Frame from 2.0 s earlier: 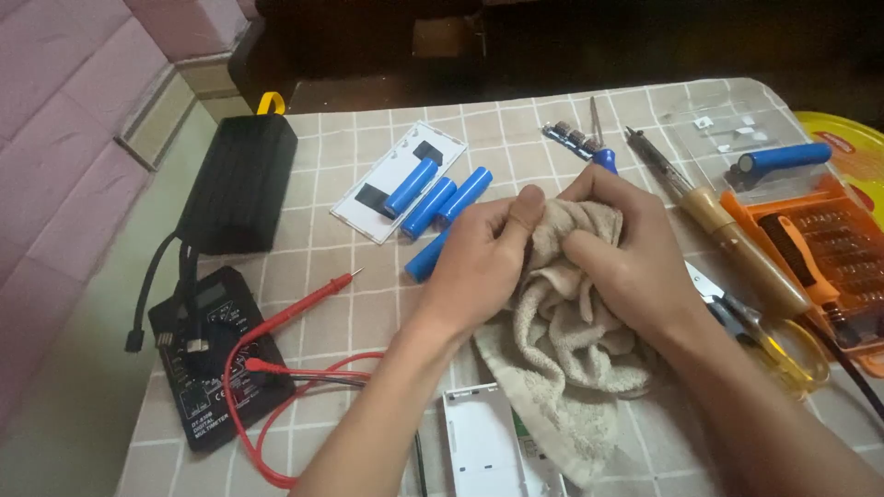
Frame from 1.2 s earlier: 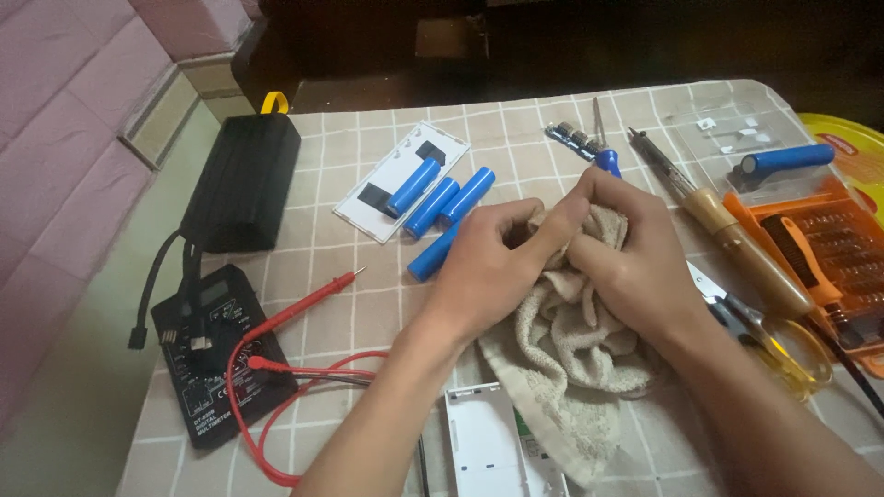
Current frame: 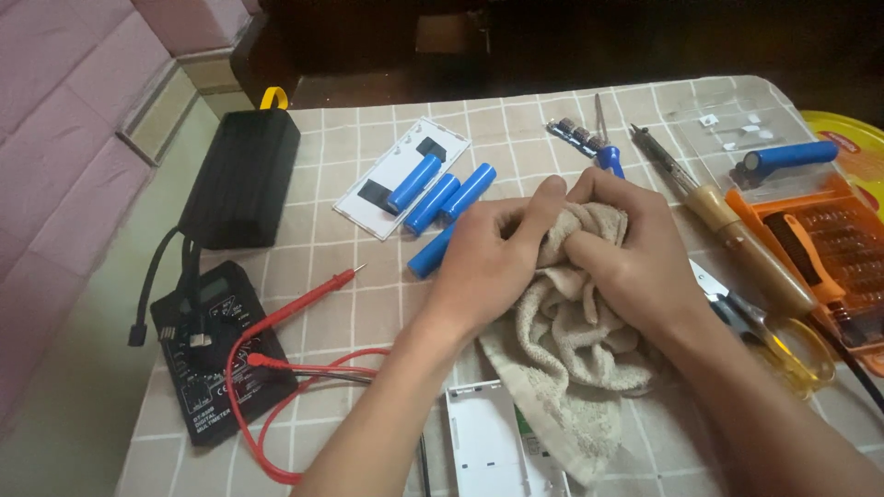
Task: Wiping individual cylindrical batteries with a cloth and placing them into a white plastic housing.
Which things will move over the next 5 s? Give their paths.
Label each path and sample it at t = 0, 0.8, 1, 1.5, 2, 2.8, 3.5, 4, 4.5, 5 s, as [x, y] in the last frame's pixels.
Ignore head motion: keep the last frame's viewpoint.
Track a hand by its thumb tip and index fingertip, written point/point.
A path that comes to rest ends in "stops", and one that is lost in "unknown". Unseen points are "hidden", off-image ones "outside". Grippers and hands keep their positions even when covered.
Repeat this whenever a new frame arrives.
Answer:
beige cloth towel: [570, 331] [570, 330] [569, 330] [570, 330] [570, 328] [561, 319] [567, 313] [565, 309] [573, 312] [576, 312]
left hand: [566, 179]/[539, 261] [556, 179]/[531, 258] [548, 177]/[528, 258] [569, 183]/[525, 262] [536, 180]/[533, 253] [522, 185]/[505, 228] [509, 165]/[509, 240] [490, 156]/[494, 225] [500, 158]/[527, 195] [494, 161]/[503, 225]
right hand: [576, 246]/[560, 224] [580, 244]/[565, 222] [582, 250]/[570, 231] [576, 255]/[563, 236] [581, 258]/[536, 193] [539, 219]/[552, 216] [579, 188]/[547, 184] [583, 180]/[562, 191] [570, 175]/[549, 188] [587, 181]/[546, 168]

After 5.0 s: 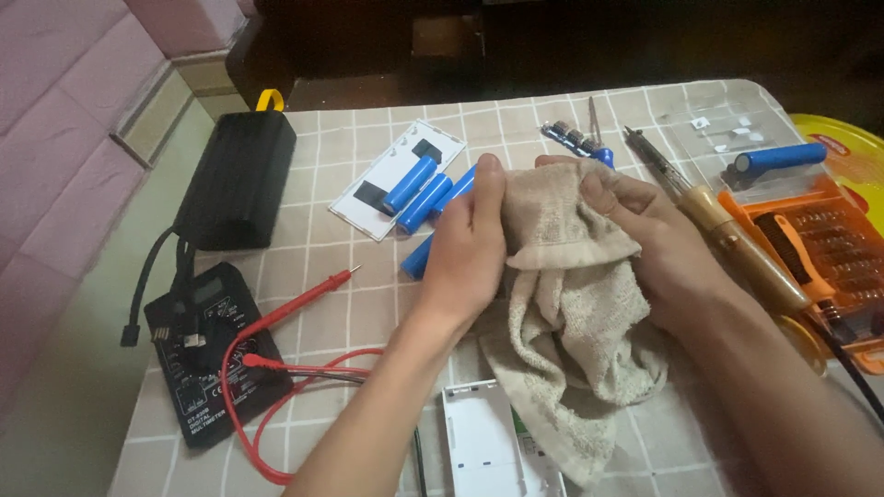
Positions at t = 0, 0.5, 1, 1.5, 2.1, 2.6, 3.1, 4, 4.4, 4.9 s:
left hand: [490, 161]/[499, 224] [506, 163]/[512, 241] [490, 155]/[503, 224] [508, 166]/[506, 242] [514, 167]/[526, 247] [493, 160]/[508, 229] [511, 166]/[500, 243] [526, 171]/[516, 241] [531, 174]/[521, 246] [506, 166]/[515, 251]
right hand: [582, 180]/[542, 167] [601, 181]/[527, 182] [582, 178]/[536, 166] [601, 168]/[545, 179] [591, 178]/[551, 203] [580, 209]/[535, 176] [598, 165]/[567, 208] [603, 145]/[554, 192] [594, 159]/[565, 201] [587, 181]/[533, 182]

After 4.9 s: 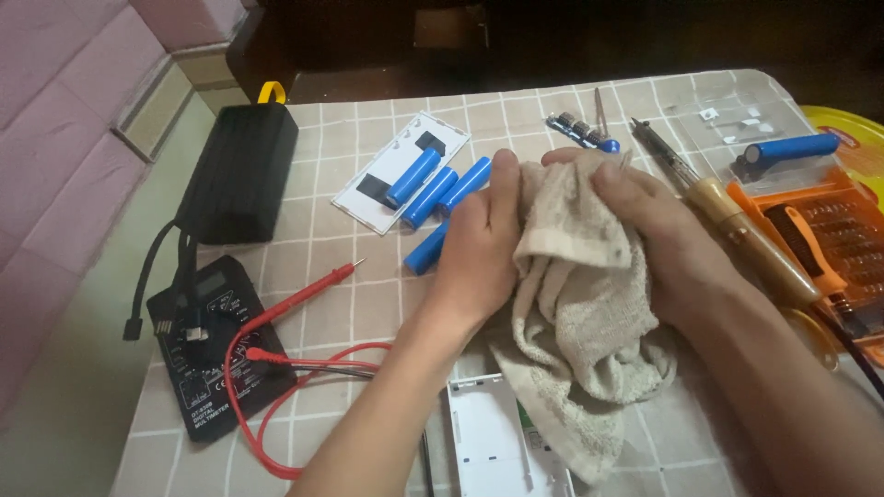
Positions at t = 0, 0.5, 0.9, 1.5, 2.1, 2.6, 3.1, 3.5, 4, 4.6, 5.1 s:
blue cylindrical battery: hidden hidden hidden hidden hidden hidden hidden [522, 195] [531, 179] [525, 177] hidden
left hand: [511, 157]/[520, 244] [512, 162]/[509, 237] [533, 160]/[509, 231] [559, 174]/[555, 231] [548, 170]/[537, 244] [579, 188]/[577, 225] [567, 190]/[534, 185] [576, 195]/[550, 195] [553, 177]/[542, 166] [538, 180]/[541, 185] [520, 173]/[522, 202]
right hand: [594, 172]/[538, 174] [599, 167]/[556, 176] [600, 145]/[556, 167] [598, 146]/[582, 184] [596, 150]/[595, 188] [590, 156]/[560, 171] [587, 161]/[560, 169] [599, 165]/[556, 193] [593, 165]/[571, 162] [583, 167]/[562, 169] [573, 170]/[561, 175]

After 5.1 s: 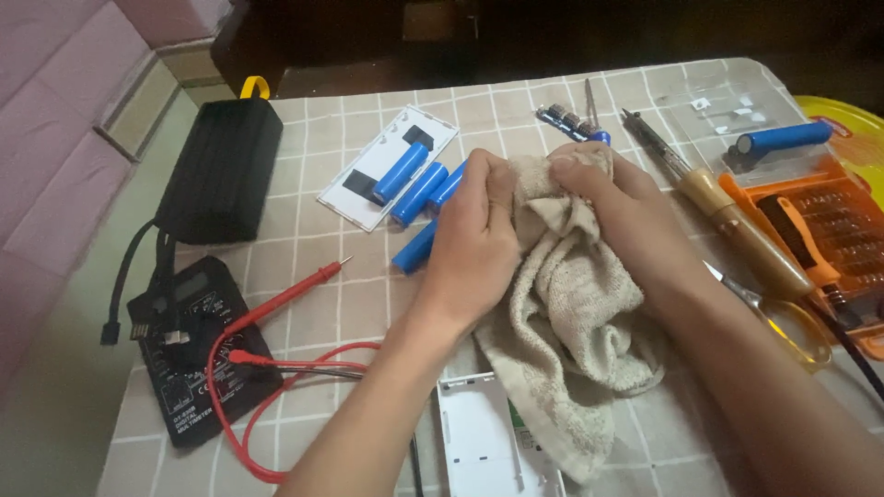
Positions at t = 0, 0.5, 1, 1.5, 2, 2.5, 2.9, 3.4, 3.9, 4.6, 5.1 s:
left hand: [507, 166]/[510, 196] [549, 175]/[539, 171] [555, 177]/[528, 212] [535, 171]/[517, 219] [576, 184]/[533, 228] [556, 205]/[526, 212] [534, 191]/[533, 184] [524, 157]/[512, 197] [516, 156]/[502, 213] [535, 164]/[515, 224] [506, 155]/[501, 209]
right hand: [561, 162]/[549, 168] [570, 151]/[547, 172] [582, 152]/[574, 186] [581, 153]/[575, 176] [583, 157]/[570, 182] [555, 168]/[530, 164] [561, 172]/[546, 168] [536, 198]/[538, 202] [520, 200]/[529, 184] [543, 217]/[541, 193] [527, 206]/[527, 180]

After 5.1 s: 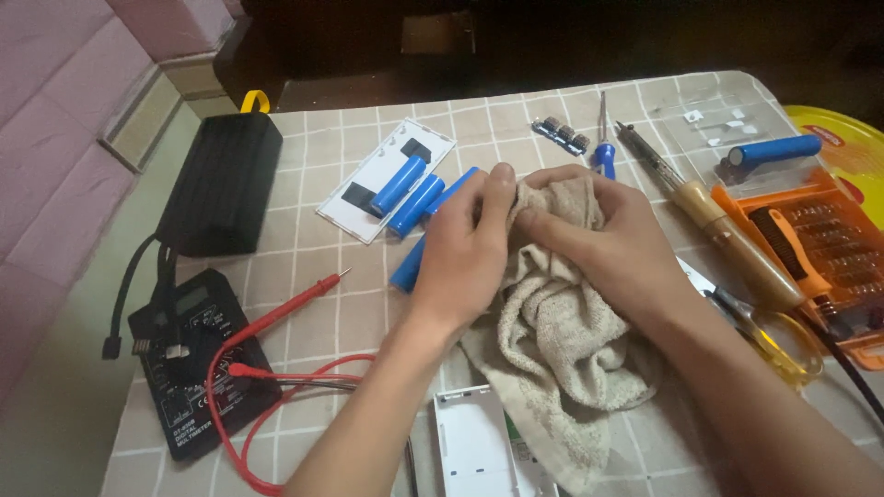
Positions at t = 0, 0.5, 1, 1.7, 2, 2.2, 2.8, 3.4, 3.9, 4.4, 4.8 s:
blue cylindrical battery: [516, 199] [495, 187] [503, 187] [498, 190] hidden hidden hidden hidden [516, 198] [523, 190] [519, 192]
left hand: [503, 170]/[499, 222] [463, 158]/[503, 202] [479, 159]/[525, 212] [523, 171]/[520, 212] [501, 170]/[511, 224] [484, 165]/[496, 236] [480, 165]/[501, 214] [540, 178]/[530, 208] [540, 208]/[520, 202] [528, 186]/[527, 189] [530, 189]/[528, 196]
right hand: [524, 219]/[524, 194] [537, 190]/[540, 189] [561, 175]/[537, 174] [521, 204]/[522, 186] [517, 217]/[527, 193] [514, 216]/[526, 195] [535, 189]/[526, 181] [580, 189]/[549, 183] [534, 196]/[544, 190] [554, 191]/[540, 183] [550, 181]/[535, 188]

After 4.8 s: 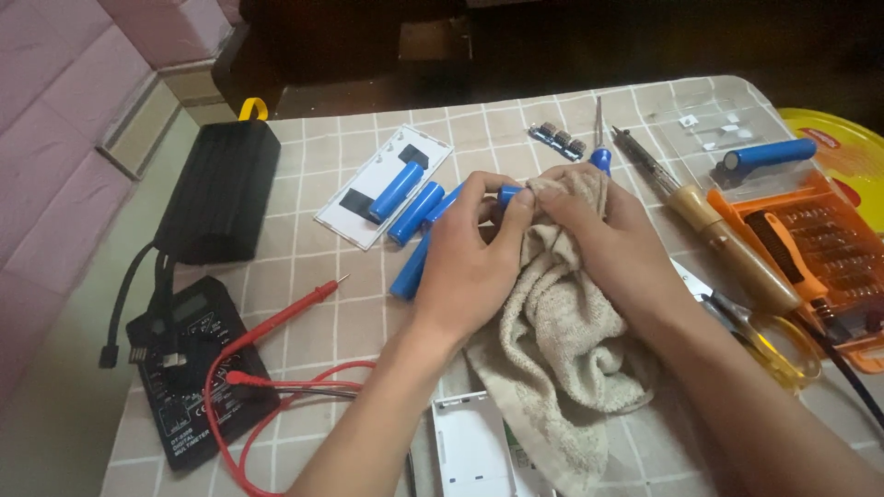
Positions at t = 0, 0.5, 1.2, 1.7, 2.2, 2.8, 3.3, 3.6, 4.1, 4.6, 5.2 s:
blue cylindrical battery: [514, 197] [502, 192] [505, 192] [507, 192] [489, 188] [493, 178] [496, 168] [492, 173] [482, 181] [508, 170] [481, 216]
left hand: [525, 195]/[523, 201] [516, 185]/[516, 208] [502, 175]/[502, 228] [491, 170]/[508, 216] [474, 164]/[493, 205] [509, 176]/[508, 207] [498, 176]/[507, 191] [499, 174]/[505, 213] [466, 168]/[492, 202] [489, 171]/[508, 195] [508, 187]/[500, 189]
right hand: [544, 187]/[530, 193] [543, 190]/[535, 201] [522, 215]/[522, 196] [537, 189]/[535, 206] [539, 193]/[539, 190] [528, 200]/[528, 202] [528, 204]/[530, 193] [527, 205]/[537, 212] [524, 215]/[526, 202] [571, 157]/[555, 193] [527, 206]/[531, 201]

